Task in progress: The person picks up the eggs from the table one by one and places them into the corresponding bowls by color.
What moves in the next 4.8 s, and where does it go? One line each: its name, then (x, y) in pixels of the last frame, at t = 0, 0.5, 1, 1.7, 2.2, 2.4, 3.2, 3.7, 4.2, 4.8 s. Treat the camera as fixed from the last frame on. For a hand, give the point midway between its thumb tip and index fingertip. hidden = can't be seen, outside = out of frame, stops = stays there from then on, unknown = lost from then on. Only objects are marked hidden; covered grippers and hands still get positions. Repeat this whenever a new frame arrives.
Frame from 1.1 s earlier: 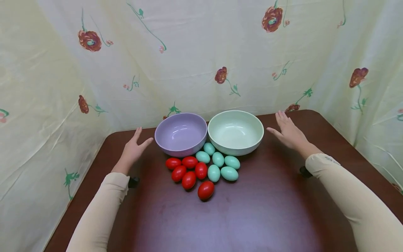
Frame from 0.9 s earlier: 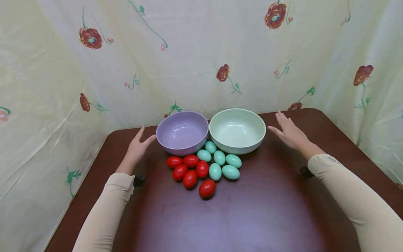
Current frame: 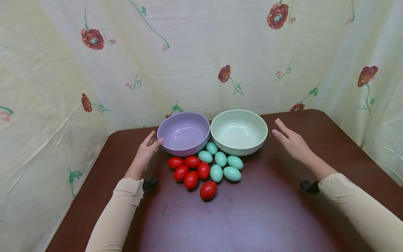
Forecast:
right hand: (275, 125) (267, 134) (251, 153) (242, 160) (239, 163) (239, 163) (233, 167) (230, 168) (229, 172) (229, 176)

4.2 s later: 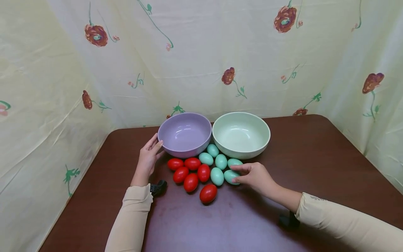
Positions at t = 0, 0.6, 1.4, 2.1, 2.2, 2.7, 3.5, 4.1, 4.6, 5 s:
mint green egg: (232, 177) (232, 179) (232, 179) (231, 170) (230, 167) (220, 155) (206, 133) (187, 126) (185, 129) (184, 132)
right hand: (230, 176) (230, 179) (231, 179) (230, 169) (229, 166) (218, 153) (203, 131) (185, 124) (182, 126) (181, 131)

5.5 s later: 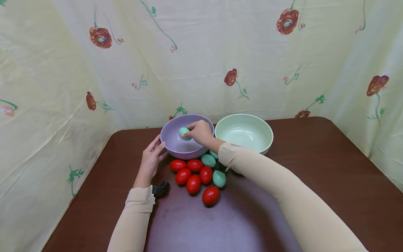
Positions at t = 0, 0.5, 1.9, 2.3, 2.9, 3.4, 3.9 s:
mint green egg: (185, 134) (185, 134) (186, 143) (187, 144) (185, 145) (186, 144) (187, 141)
right hand: (181, 133) (180, 133) (180, 143) (180, 144) (181, 146) (180, 146) (181, 137)

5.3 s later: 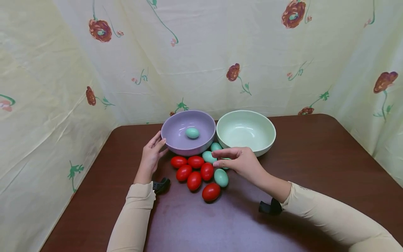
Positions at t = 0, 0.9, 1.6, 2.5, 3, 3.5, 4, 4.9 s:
mint green egg: (221, 178) (221, 178) (221, 178) (220, 177) (221, 178) (220, 177) (220, 177) (217, 167)
right hand: (212, 158) (220, 168) (222, 172) (218, 174) (217, 177) (218, 178) (218, 177) (216, 165)

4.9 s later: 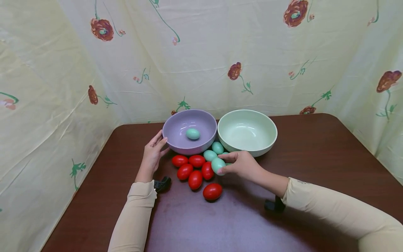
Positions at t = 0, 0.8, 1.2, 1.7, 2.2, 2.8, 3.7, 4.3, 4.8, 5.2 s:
mint green egg: (219, 166) (214, 154) (206, 147) (196, 140) (189, 135) (186, 135) (184, 140) (186, 144) stops
right hand: (217, 164) (212, 151) (203, 144) (193, 136) (186, 133) (183, 133) (181, 139) (183, 143) stops

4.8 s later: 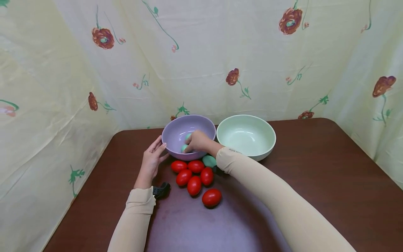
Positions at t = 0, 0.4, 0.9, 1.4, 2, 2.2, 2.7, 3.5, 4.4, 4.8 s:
red egg: (212, 198) (212, 198) (212, 198) (212, 198) (212, 198) (212, 198) (212, 198) (211, 196) (212, 173) (219, 153)
right hand: (183, 149) (183, 147) (191, 144) (207, 163) (214, 182) (214, 187) (212, 193) (209, 196) (213, 172) (219, 152)

